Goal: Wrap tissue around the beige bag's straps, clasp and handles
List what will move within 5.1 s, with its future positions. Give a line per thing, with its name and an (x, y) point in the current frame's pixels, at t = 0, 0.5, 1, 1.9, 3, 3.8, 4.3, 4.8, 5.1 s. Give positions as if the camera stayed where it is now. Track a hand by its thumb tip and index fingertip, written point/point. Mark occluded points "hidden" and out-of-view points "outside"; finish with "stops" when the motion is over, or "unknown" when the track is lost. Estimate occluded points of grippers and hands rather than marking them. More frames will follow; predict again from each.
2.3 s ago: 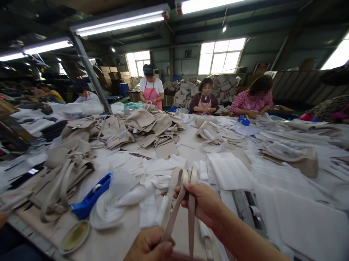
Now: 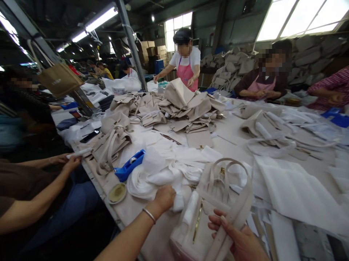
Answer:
beige bag with straps: (210, 216) (210, 215) (210, 215) (212, 216) (212, 208) (209, 213) (202, 203) (211, 206) (214, 207)
white tissue strip: (178, 198) (178, 198) (178, 198) (175, 192) (187, 192) (186, 194) (182, 187) (186, 195) (186, 196)
right hand: (221, 214)/(215, 212) (223, 215)/(217, 213) (223, 215)/(217, 212) (224, 216)/(218, 212) (212, 196)/(204, 194) (211, 203)/(203, 202) (205, 189)/(197, 187) (211, 201)/(203, 198) (214, 203)/(206, 201)

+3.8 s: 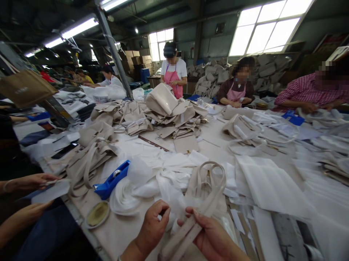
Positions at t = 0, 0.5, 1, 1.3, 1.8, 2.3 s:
beige bag with straps: (195, 221) (189, 212) (197, 213) (200, 214) (197, 212) (194, 210)
white tissue strip: (173, 204) (169, 198) (174, 205) (174, 206) (175, 213) (166, 218)
left hand: (169, 209)/(170, 216) (164, 220)/(169, 220) (188, 188)/(187, 183) (193, 197)/(191, 192) (184, 205)/(184, 205) (178, 200)/(177, 201)
right hand: (196, 211)/(189, 211) (190, 197)/(184, 195) (196, 208)/(189, 206) (200, 210)/(193, 209) (197, 204)/(190, 204) (201, 201)/(194, 197)

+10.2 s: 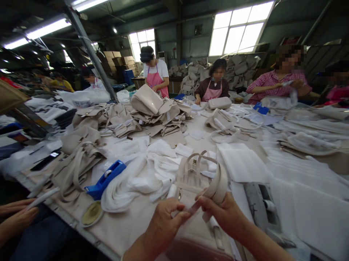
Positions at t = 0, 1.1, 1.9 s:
white tissue strip: (187, 214) (187, 203) (195, 199)
left hand: (189, 213)/(188, 217) (171, 196)/(176, 184) (190, 210)/(191, 218)
right hand: (199, 197)/(199, 202) (198, 200)/(201, 209) (228, 172)/(212, 179)

